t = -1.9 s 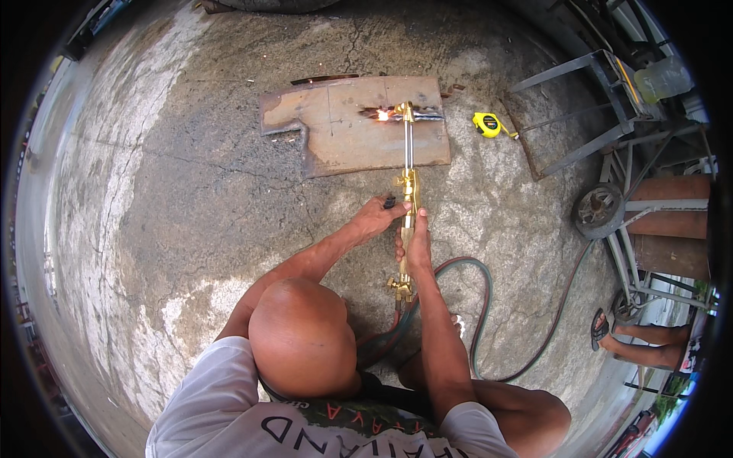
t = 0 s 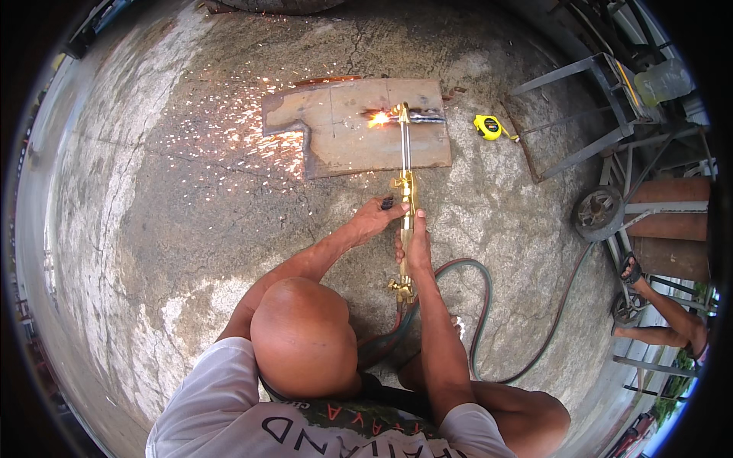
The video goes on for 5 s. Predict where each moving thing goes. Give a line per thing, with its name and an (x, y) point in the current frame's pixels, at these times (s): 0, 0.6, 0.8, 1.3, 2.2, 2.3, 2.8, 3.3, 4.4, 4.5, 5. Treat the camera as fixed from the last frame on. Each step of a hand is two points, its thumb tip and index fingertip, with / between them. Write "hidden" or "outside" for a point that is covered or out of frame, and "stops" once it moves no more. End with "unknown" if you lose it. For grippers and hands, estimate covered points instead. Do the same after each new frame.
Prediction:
brass cutting torch: (408, 196) (407, 195) (407, 195) (406, 195) (404, 194) (404, 195) (403, 195) (432, 172) (629, 165) (631, 172) hidden
small black lighter: (387, 204) (386, 203) (386, 203) (385, 203) (383, 203) (383, 203) (383, 204) (383, 261) (622, 119) (627, 134) hidden
left hand: (408, 205)/(404, 212) (407, 206)/(403, 212) (407, 206)/(404, 212) (406, 206)/(403, 212) (404, 207)/(402, 208) (404, 207)/(402, 208) (403, 208)/(399, 214) (397, 266)/(391, 275) (625, 112)/(622, 102) (626, 131)/(629, 118) unknown

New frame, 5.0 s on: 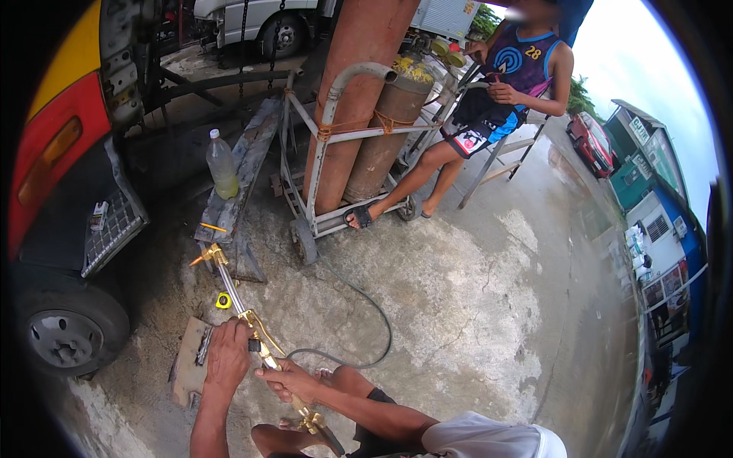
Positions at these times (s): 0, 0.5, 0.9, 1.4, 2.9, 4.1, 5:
brass cutting torch: (257, 337) (324, 360) (460, 337) (575, 236) (408, 303) (421, 302) (411, 302)
small black lighter: (254, 345) (283, 415) (381, 403) (578, 273) hidden hidden hidden
left hand: (241, 341)/(246, 325) (299, 401)/(317, 402) (415, 381)/(404, 367) (595, 260)/(556, 252) (401, 292)/(401, 305) (396, 297)/(406, 298) (384, 294)/(394, 298)
right hand: (257, 370)/(270, 376) (365, 357)/(320, 397) (488, 340)/(451, 382) (611, 240)/(559, 300) (475, 164)/(472, 155) (473, 118)/(476, 106) (473, 119)/(473, 107)

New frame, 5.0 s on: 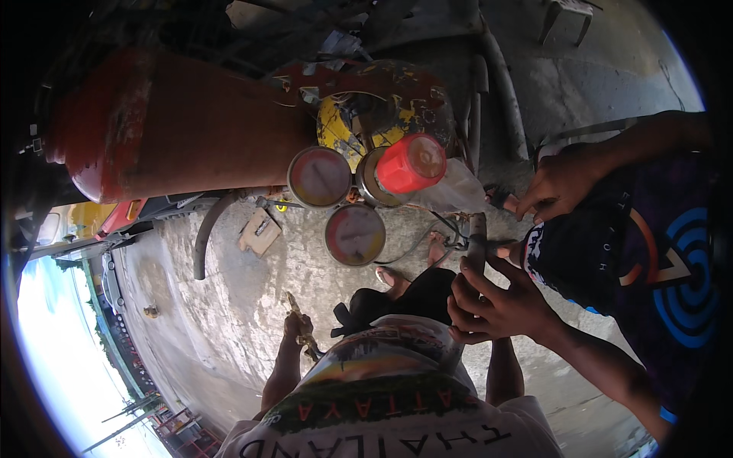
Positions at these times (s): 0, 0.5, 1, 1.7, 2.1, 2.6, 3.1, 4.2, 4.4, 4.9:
brass cutting torch: (302, 325) (301, 322) (299, 320) (299, 318) (298, 313) (297, 311) (300, 307) (308, 317) (312, 314) (310, 310)
left hand: (293, 310)/(297, 315) (289, 306)/(296, 313) (289, 304)/(297, 311) (290, 304)/(296, 307) (289, 297)/(297, 307) (290, 291)/(297, 305) (294, 287)/(298, 300) (294, 295)/(308, 312) (295, 293)/(310, 309) (291, 289)/(307, 303)
right hand: (473, 290)/(454, 296) (475, 281)/(456, 294) (475, 281)/(455, 295) (474, 282)/(454, 296) (474, 281)/(453, 294) (472, 287)/(454, 293) (476, 287)/(457, 292) (475, 307)/(472, 308) (504, 314)/(500, 315) (560, 318)/(548, 306)

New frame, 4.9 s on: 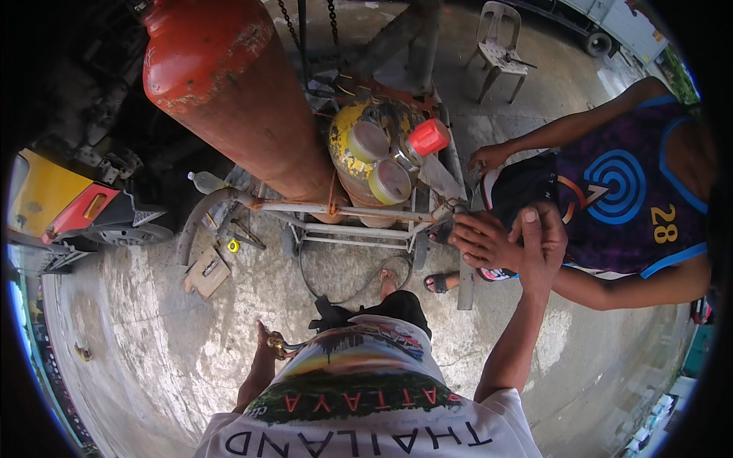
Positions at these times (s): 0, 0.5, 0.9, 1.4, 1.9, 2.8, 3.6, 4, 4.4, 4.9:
brass cutting torch: (273, 340) (274, 354) (277, 362) (275, 348) (274, 341) (276, 352) (285, 332) (292, 356) (294, 356) (297, 361)
rusty flat cylinder wrench: (386, 93) (388, 94) (377, 93) (377, 94) (375, 103) (376, 93) stops
red gas regulator knob: (428, 137) (428, 137) (428, 137) (428, 137) (428, 137) (428, 137) (448, 139) (434, 135) (431, 135) (429, 139)
left hand: (252, 317)/(269, 333) (254, 335)/(272, 349) (262, 345)/(280, 352) (256, 326)/(270, 333) (258, 320)/(272, 332) (258, 332)/(273, 339) (263, 333)/(284, 340) (272, 343)/(292, 350) (274, 345)/(294, 350) (274, 350)/(293, 354)
right hand: (533, 205)/(522, 215) (427, 124)/(415, 95) (417, 106)/(413, 83) (400, 104)/(400, 89) (401, 96)/(394, 86) (412, 109)/(399, 83) (420, 139)/(426, 126) (448, 141)/(436, 119) (447, 144)/(433, 116) (462, 133)/(451, 101)

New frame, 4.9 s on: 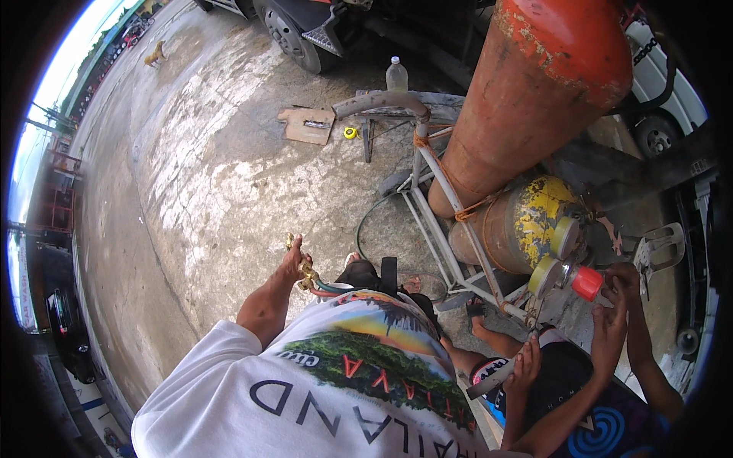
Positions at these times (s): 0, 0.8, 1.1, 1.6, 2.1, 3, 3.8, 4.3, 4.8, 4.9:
brass cutting torch: (300, 260) (301, 251) (299, 242) (298, 239) (295, 240) (287, 252) (220, 202) (173, 160) (193, 118) (198, 108)
small black lighter: hidden hidden hidden hidden hidden hidden (210, 206) (161, 176) (180, 134) (189, 140)
left hand: (297, 233)/(304, 251) (304, 220)/(305, 239) (302, 210)/(301, 233) (306, 211)/(304, 229) (301, 212)/(298, 233) (279, 229)/(290, 245) (212, 196)/(224, 209) (163, 167)/(178, 174) (185, 126)/(198, 127) (195, 133)/(206, 136)
right hand: (598, 304)/(615, 277) outside/(494, 435) (487, 373)/(503, 362) (487, 360)/(497, 352) (485, 357)/(492, 345) (455, 437)/(463, 405) (243, 279)/(255, 284) (186, 176)/(177, 191) (190, 116)/(190, 138) (196, 110)/(198, 130)

